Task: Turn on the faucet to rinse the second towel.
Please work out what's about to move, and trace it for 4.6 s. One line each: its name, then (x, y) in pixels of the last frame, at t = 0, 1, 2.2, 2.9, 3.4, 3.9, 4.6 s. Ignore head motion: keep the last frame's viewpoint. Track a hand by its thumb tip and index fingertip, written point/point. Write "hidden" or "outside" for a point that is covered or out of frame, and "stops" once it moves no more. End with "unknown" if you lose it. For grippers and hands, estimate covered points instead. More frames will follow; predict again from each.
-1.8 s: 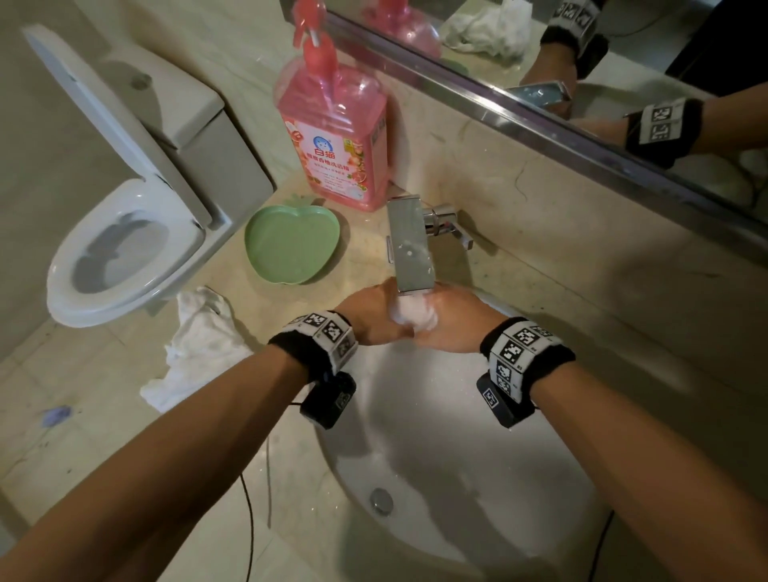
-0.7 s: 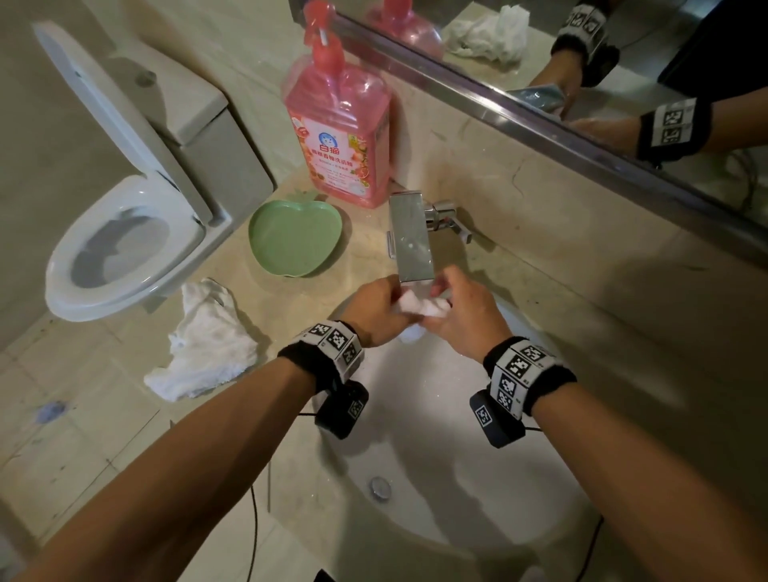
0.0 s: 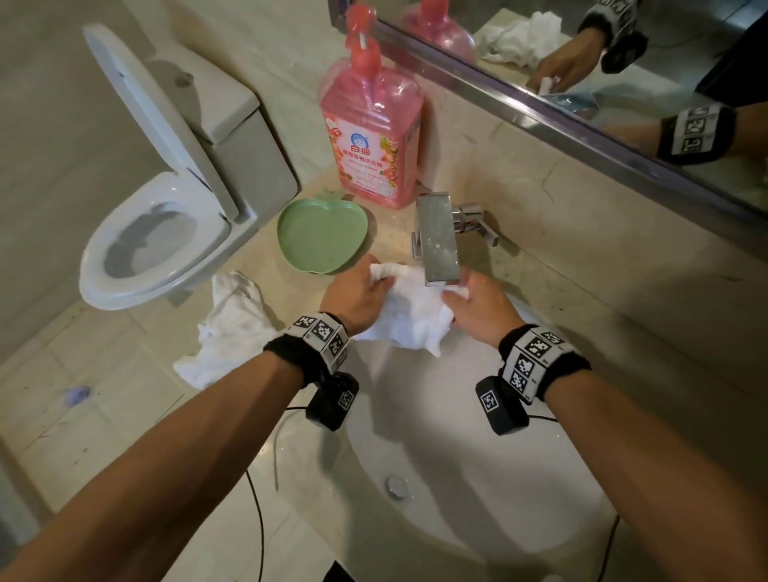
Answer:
white towel with red flower: (410, 310) (447, 308) (437, 307) (428, 302) (425, 311) (418, 325) (433, 313)
left hand: (390, 275)/(386, 280) (421, 312)/(431, 295) (450, 326)/(448, 297) (422, 312)/(411, 288) (411, 289)/(392, 286) (370, 315)/(382, 305) (408, 311)/(413, 291)
right hand: (444, 291)/(439, 284) (451, 337)/(456, 302) (442, 322)/(426, 303) (419, 320)/(432, 292) (443, 324)/(454, 300) (466, 317)/(439, 301) (435, 356)/(432, 303)

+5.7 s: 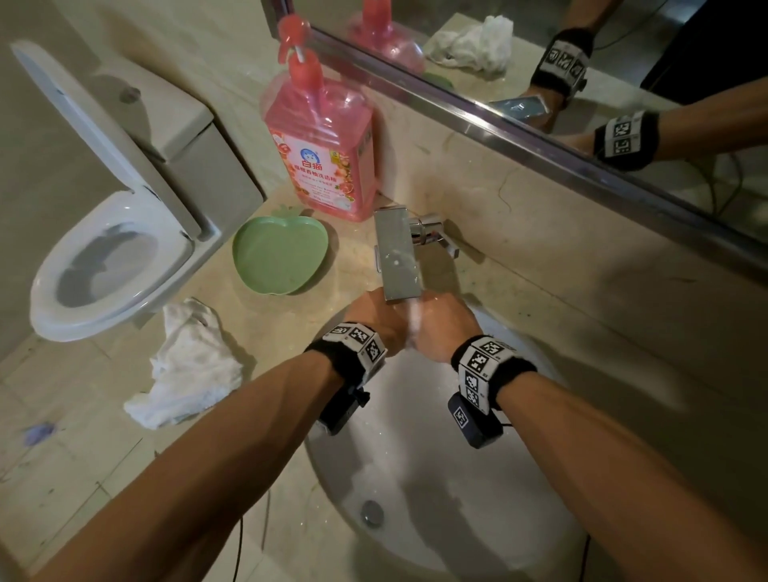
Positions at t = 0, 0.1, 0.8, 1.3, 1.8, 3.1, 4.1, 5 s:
white towel with red flower: (414, 318) (415, 317) (375, 320) (408, 326) (403, 322) (414, 328) (389, 332) (400, 329)
left hand: (413, 313)/(416, 305) (415, 326)/(413, 313) (367, 323)/(363, 300) (386, 305)/(372, 306) (380, 335)/(387, 310) (402, 323)/(392, 316) (388, 324)/(379, 311) (394, 316)/(385, 311)
right hand: (405, 333)/(417, 312) (408, 334)/(417, 311) (376, 328)/(386, 324) (418, 309)/(437, 299) (413, 325)/(407, 292) (403, 340)/(414, 324) (396, 343)/(394, 321) (408, 341)/(420, 308)

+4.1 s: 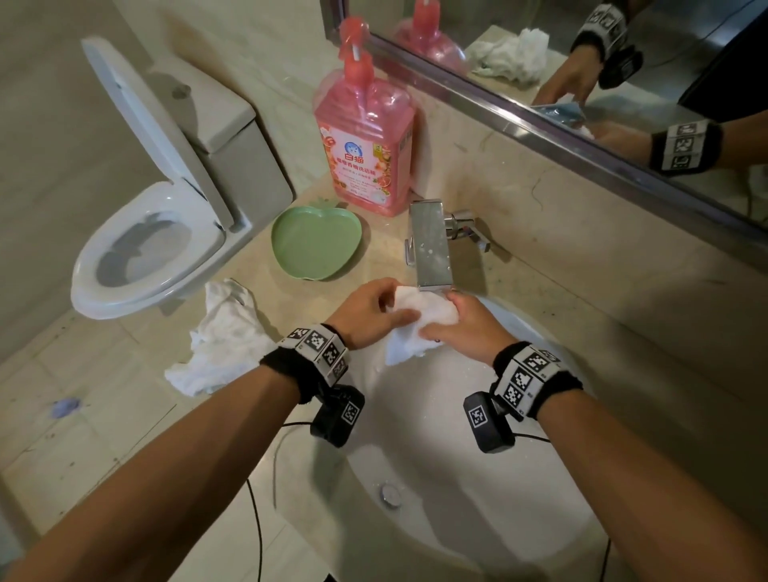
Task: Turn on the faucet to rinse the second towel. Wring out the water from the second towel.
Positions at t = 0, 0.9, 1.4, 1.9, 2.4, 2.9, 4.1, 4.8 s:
white towel with red flower: (418, 319) (428, 318) (420, 327) (442, 324) (432, 316) (400, 302) (418, 352) (451, 393)
left hand: (417, 311)/(409, 299) (423, 304)/(413, 301) (383, 322)/(399, 309) (401, 315)/(428, 315) (421, 308)/(408, 295) (392, 322)/(380, 273) (373, 332)/(398, 300) (427, 402)/(423, 381)
right hand: (423, 331)/(423, 309) (435, 330)/(448, 299) (462, 327)/(437, 314) (492, 331)/(459, 321) (468, 345)/(440, 332) (426, 313)/(419, 310) (408, 357)/(407, 349) (419, 444)/(451, 399)

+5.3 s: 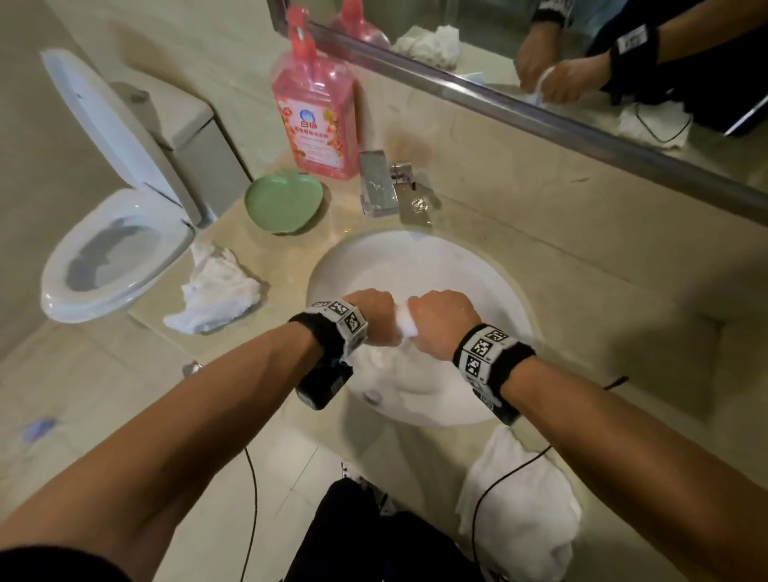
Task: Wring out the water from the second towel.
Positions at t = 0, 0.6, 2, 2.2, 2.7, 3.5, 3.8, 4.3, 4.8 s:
white towel with red flower: (406, 319) (405, 276) (402, 288) (403, 287) (402, 306) (398, 285) (381, 264) (314, 279) (276, 309)
left hand: (391, 337)/(383, 331) (377, 283)/(385, 244) (385, 285)/(391, 266) (379, 282)/(395, 268) (387, 319)/(387, 319) (391, 307)/(391, 288) (369, 270)/(365, 232) (327, 250)/(325, 228) (326, 280)/(335, 270)
right hand: (417, 328)/(414, 310) (388, 299)/(390, 285) (380, 325)/(387, 306) (383, 330)/(394, 313) (407, 318)/(416, 321) (399, 306)/(407, 274) (373, 303)/(407, 294) (331, 279)/(346, 261) (334, 297)/(344, 288)

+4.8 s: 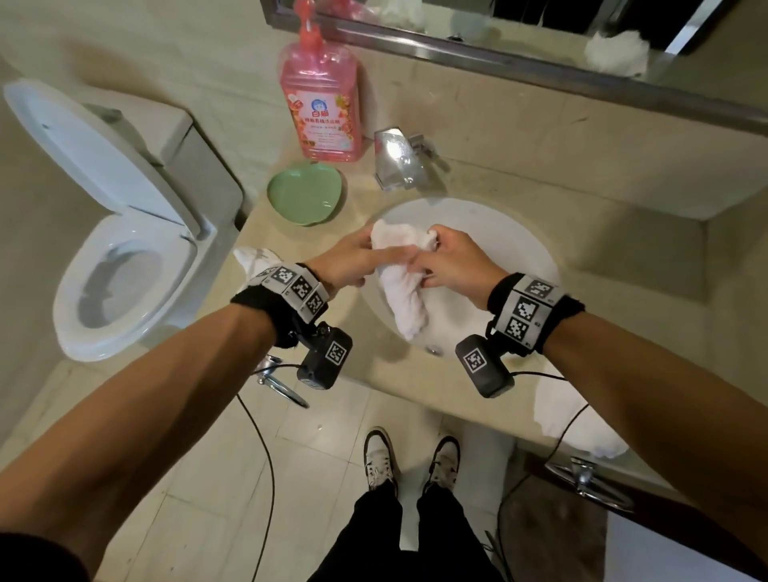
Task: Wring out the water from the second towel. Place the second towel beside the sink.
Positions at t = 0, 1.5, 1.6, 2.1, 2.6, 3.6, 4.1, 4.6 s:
white towel with red flower: (403, 276) (558, 342) (583, 374) (591, 395) (581, 370) stops
white towel with red flower: (254, 263) (254, 263) (254, 263) (254, 263) (279, 276) (268, 239) (278, 229) (304, 232)
left hand: (411, 248)/(404, 241) (514, 336)/(521, 312) (536, 362)/(546, 337) (551, 380)/(538, 352) (304, 304)/(283, 281) (258, 215)/(251, 208) (253, 155)/(256, 181) (299, 208)/(300, 213)
right hand: (413, 264)/(421, 254) (601, 358)/(589, 324) (629, 390)/(617, 364) (632, 400)/(641, 389) (370, 291)/(369, 286) (301, 213)/(299, 213) (267, 183)/(271, 190) (294, 182)/(299, 172)

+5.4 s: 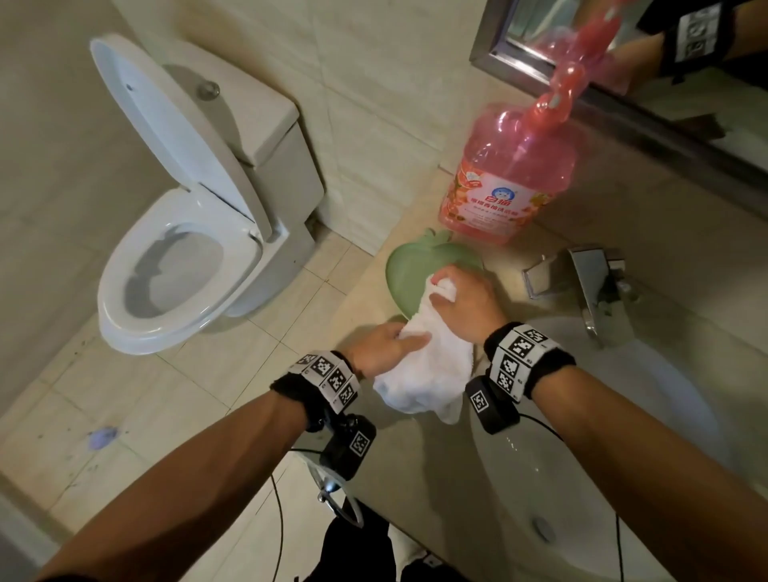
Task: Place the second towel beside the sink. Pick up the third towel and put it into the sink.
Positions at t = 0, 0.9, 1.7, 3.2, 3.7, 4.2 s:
white towel with red flower: (428, 356) (597, 451) (753, 502) (752, 545) (682, 529) outside
left hand: (434, 331)/(424, 334) (690, 448)/(686, 426) outside outside outside/(633, 539) outside
right hand: (432, 293)/(432, 281) (634, 471)/(639, 405) outside outside outside outside

